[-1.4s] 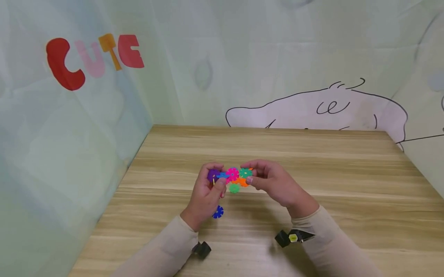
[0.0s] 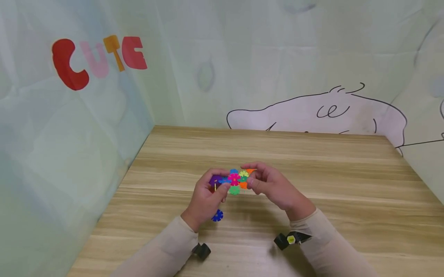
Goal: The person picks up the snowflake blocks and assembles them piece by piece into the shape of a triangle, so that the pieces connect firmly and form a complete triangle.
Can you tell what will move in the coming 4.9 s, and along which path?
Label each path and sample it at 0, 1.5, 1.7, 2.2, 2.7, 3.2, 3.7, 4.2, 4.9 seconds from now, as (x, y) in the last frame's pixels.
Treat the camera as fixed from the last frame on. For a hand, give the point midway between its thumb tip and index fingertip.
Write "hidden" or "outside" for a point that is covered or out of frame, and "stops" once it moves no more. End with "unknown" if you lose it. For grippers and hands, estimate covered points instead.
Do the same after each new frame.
light green snowflake block: (234, 190) (244, 198) (246, 200) (248, 205) (250, 187) (252, 178) (251, 179) (250, 177) (248, 175)
right hand: (236, 173) (237, 197) (238, 199) (242, 204) (246, 189) (245, 177) (244, 178) (244, 178) (246, 169)

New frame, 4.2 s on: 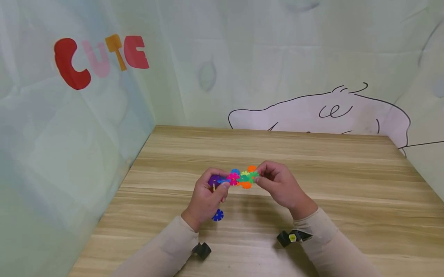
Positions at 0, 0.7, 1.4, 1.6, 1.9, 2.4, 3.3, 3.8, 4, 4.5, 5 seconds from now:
orange snowflake block: (255, 178) (255, 178) (256, 180) (257, 183) (258, 187) (261, 192) (258, 172) stops
right hand: (246, 178) (248, 170) (248, 181) (249, 185) (250, 188) (253, 191) (248, 172) stops

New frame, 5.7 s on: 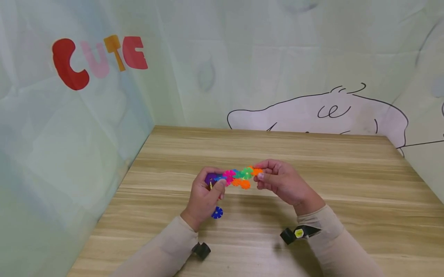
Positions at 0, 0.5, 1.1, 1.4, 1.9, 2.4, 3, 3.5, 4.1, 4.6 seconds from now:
multicolored snowflake block chain: (215, 182) (216, 179) (219, 181) (221, 184) (219, 186) (215, 192) (216, 197) (218, 199) stops
teal snowflake block: (239, 175) (238, 176) (242, 177) (245, 178) (240, 186) (236, 191) (236, 202) (238, 206) (239, 208) (239, 210)
light green snowflake block: (247, 173) (247, 176) (252, 179) (254, 177) (249, 184) (244, 192) (244, 203) (246, 207) (246, 208) (247, 212)
orange snowflake block: (257, 172) (257, 176) (261, 178) (263, 176) hidden hidden (253, 205) (255, 210) (255, 213) (255, 215)
orange snowflake block: (245, 185) (245, 185) (245, 185) (245, 185) (245, 185) (245, 185) (245, 185) (247, 187) (253, 195) (254, 195)
left hand: (217, 176) (215, 173) (215, 169) (208, 165) (205, 165) (198, 162) (204, 162) (208, 164) (211, 165) (213, 167)
right hand: (246, 172) (238, 174) (236, 179) (238, 175) (233, 182) (229, 186) (241, 181) (241, 189) (245, 196) (244, 195)

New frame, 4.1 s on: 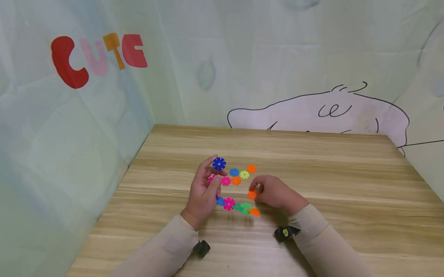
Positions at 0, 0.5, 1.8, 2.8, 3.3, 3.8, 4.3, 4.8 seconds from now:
multicolored snowflake block chain: (219, 199) (219, 201) (222, 208) (219, 201) stops
teal snowflake block: (239, 207) (239, 209) (238, 220) (238, 209) stops
light green snowflake block: (246, 208) (246, 211) (245, 225) (246, 211) stops
orange snowflake block: (255, 212) (255, 215) (253, 232) (255, 216) (254, 215) (254, 215) stops
orange snowflake block: (253, 195) (253, 195) (239, 178) (230, 167) stops
orange snowflake block: (252, 168) (252, 168) (252, 168) (252, 168) (254, 182) (254, 192) (255, 192) (246, 172)
left hand: (211, 164) (213, 166) (223, 174) (212, 166) stops
right hand: (245, 195) (243, 194) (230, 177) (242, 176) (246, 181) (246, 192) (248, 192) (238, 171)

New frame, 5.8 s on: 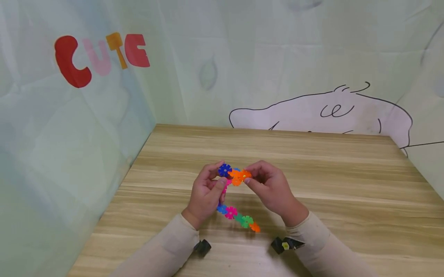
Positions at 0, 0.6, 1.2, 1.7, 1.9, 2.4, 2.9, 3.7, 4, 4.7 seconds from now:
teal snowflake block: (239, 218) (238, 208) (239, 206) (238, 206) (238, 206) (238, 206) (239, 206) (241, 210) (241, 213) (240, 215)
light green snowflake block: (247, 222) (246, 210) (247, 207) (247, 207) (247, 206) (247, 207) (247, 207) (249, 213) (249, 215) (248, 218)
orange snowflake block: (255, 228) (254, 214) (255, 211) (255, 210) (255, 209) (255, 209) (255, 210) (258, 216) (258, 220) (257, 222)
orange snowflake block: (234, 174) (228, 167) (226, 167) (226, 167) (226, 167) (225, 166) (227, 168) (228, 170) stops
orange snowflake block: (245, 176) (236, 169) (235, 168) (234, 168) (234, 168) (234, 168) (235, 168) (237, 170) (239, 172) (239, 174)
pale yellow snowflake block: (245, 177) (245, 177) (246, 177) (250, 184) (253, 189) (256, 193) (253, 179) (249, 173) stops
left hand: (219, 170) (211, 165) (208, 164) (208, 164) (208, 164) (208, 164) (209, 165) (210, 167) stops
right hand: (235, 175) (241, 168) (241, 181) (242, 186) (244, 191) (249, 194) (240, 180) (238, 173) stops

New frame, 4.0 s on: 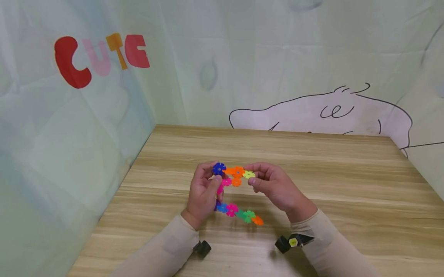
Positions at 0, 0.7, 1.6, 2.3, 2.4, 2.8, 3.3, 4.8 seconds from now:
light green snowflake block: (249, 216) (248, 218) (248, 218) (251, 209) (251, 211) (249, 204) (251, 210) (248, 208)
orange snowflake block: (257, 221) (257, 223) (257, 221) (260, 210) (259, 213) (257, 204) (259, 211) (258, 208)
orange snowflake block: (230, 172) (230, 173) (229, 174) (229, 175) (229, 176) (226, 178) (227, 180) (221, 173)
orange snowflake block: (239, 172) (239, 174) (238, 175) (238, 175) (238, 176) (235, 178) (236, 180) (228, 172)
pale yellow snowflake block: (249, 175) (249, 177) (249, 177) (248, 175) (248, 175) (245, 177) (247, 179) (239, 172)
left hand: (211, 169) (213, 170) (213, 171) (211, 174) (211, 174) (220, 176) (221, 178) (215, 170)

